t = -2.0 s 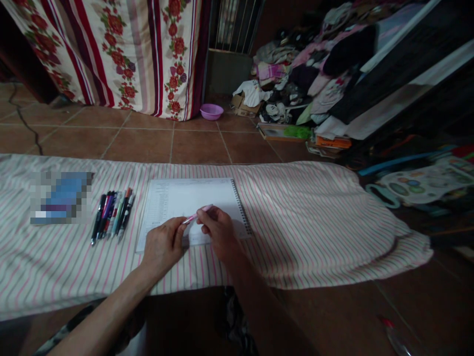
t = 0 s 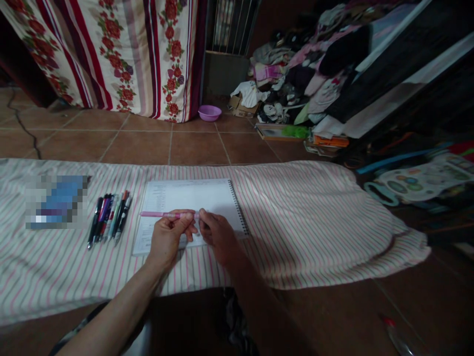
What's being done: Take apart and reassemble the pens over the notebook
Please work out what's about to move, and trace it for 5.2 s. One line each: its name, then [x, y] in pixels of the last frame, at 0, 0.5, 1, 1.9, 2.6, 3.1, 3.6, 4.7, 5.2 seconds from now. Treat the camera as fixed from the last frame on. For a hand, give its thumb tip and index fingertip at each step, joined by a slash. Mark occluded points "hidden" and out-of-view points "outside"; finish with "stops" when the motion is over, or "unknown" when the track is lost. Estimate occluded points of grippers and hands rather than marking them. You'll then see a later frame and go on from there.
pink pen body with ink refill: [168, 215] [162, 215] [163, 214] [160, 215] [164, 216] [178, 210] [175, 214] [189, 218] [189, 219]
left hand: [194, 214]/[194, 214] [191, 213]/[189, 214] [190, 214]/[189, 216] [186, 216]/[183, 221] [190, 215]/[188, 220] [175, 215]/[177, 217] [173, 217]/[172, 213] [183, 226]/[186, 223] [184, 227]/[186, 227]
right hand: [199, 208]/[203, 227] [196, 211]/[199, 229] [197, 209]/[199, 228] [192, 219]/[196, 234] [198, 212]/[197, 224] [208, 206]/[205, 218] [205, 205]/[204, 218] [198, 211]/[198, 210] [196, 214]/[199, 211]

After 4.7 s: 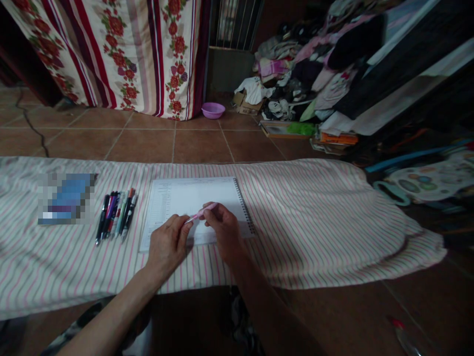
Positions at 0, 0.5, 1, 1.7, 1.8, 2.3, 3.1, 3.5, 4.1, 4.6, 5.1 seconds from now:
pink pen body with ink refill: [195, 217] [195, 218] [196, 218] [195, 218] [196, 218] [196, 219] [196, 218] [197, 219] [197, 220] [198, 219] [191, 229]
right hand: [204, 210]/[204, 209] [202, 213]/[205, 209] [203, 213]/[210, 198] [202, 210]/[205, 217] [203, 211]/[206, 216] [202, 212]/[203, 214] [202, 212]/[203, 204] [204, 213]/[205, 206] [208, 213]/[210, 204] stops

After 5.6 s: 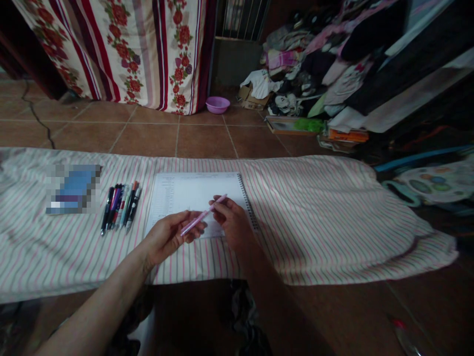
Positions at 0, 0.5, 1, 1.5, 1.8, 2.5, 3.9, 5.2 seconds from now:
pink pen body with ink refill: [195, 222] [194, 223] [194, 224] [194, 224] [198, 219] [198, 218] [198, 218] [187, 213]
left hand: [190, 214]/[204, 217] [190, 214]/[205, 218] [191, 215]/[205, 219] [198, 220]/[203, 221] [202, 223]/[205, 222] [202, 223]/[204, 222] [202, 223]/[202, 224] [188, 219]/[188, 222]
right hand: [213, 202]/[215, 198] [215, 202]/[215, 198] [215, 201]/[216, 198] [213, 200]/[215, 198] [214, 200]/[215, 197] [217, 197]/[218, 195] [222, 196]/[222, 194] [225, 193]/[224, 193]

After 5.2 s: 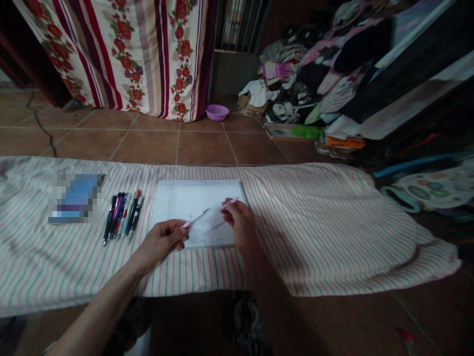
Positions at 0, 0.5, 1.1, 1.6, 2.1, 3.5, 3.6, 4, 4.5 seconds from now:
pink pen barrel half: [230, 203] [230, 202] [233, 204] [229, 200] [228, 202] [235, 199] [235, 199] [233, 199] [205, 213]
left hand: [191, 229]/[190, 231] [190, 226]/[188, 230] [191, 226]/[188, 231] [191, 227]/[189, 230] [191, 225]/[189, 226] [192, 220]/[198, 215] [192, 220]/[199, 214] [196, 220]/[199, 211] [202, 221]/[203, 216]
right hand: [227, 202]/[225, 201] [228, 205]/[226, 201] [229, 204]/[236, 199] [228, 204]/[230, 202] [227, 205]/[229, 203] [231, 201]/[233, 199] [232, 201]/[233, 200] [229, 202]/[231, 198] [207, 213]/[207, 211]

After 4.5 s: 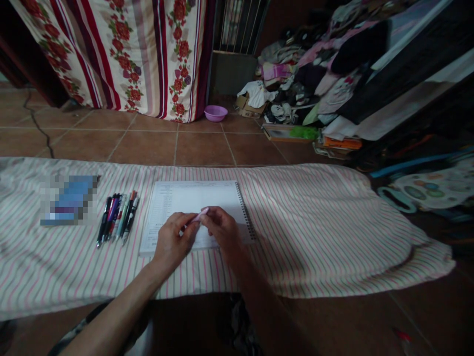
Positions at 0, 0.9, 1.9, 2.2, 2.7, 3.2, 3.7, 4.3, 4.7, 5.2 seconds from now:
pink pen body with ink refill: [187, 226] hidden hidden hidden [191, 219] [193, 219] [194, 220] [194, 219] [195, 220] [198, 221]
pink pen barrel half: [200, 215] [200, 217] [200, 216] [200, 216] [219, 203] [226, 201] [227, 202] [219, 207] [218, 211] [217, 216]
right hand: [202, 215]/[202, 212] [208, 211]/[204, 212] [211, 208]/[207, 211] [212, 208]/[206, 210] [230, 201]/[228, 201] [234, 202]/[235, 201] [235, 204]/[235, 203] [229, 212]/[227, 206] [224, 214]/[218, 210] [222, 217]/[220, 213]

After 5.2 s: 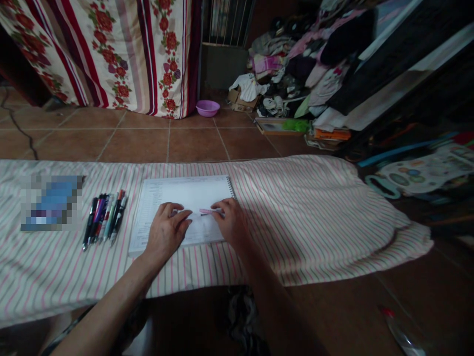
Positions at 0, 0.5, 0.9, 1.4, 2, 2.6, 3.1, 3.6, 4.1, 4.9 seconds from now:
pink pen barrel half: [208, 211] [210, 209] [213, 202] [213, 203] [210, 201] stops
right hand: [214, 211]/[211, 208] [215, 210]/[214, 209] [218, 207]/[217, 204] [217, 209]/[214, 202] [213, 212]/[208, 206] [208, 217]/[204, 212] [206, 218]/[203, 215] [206, 217]/[203, 216] stops

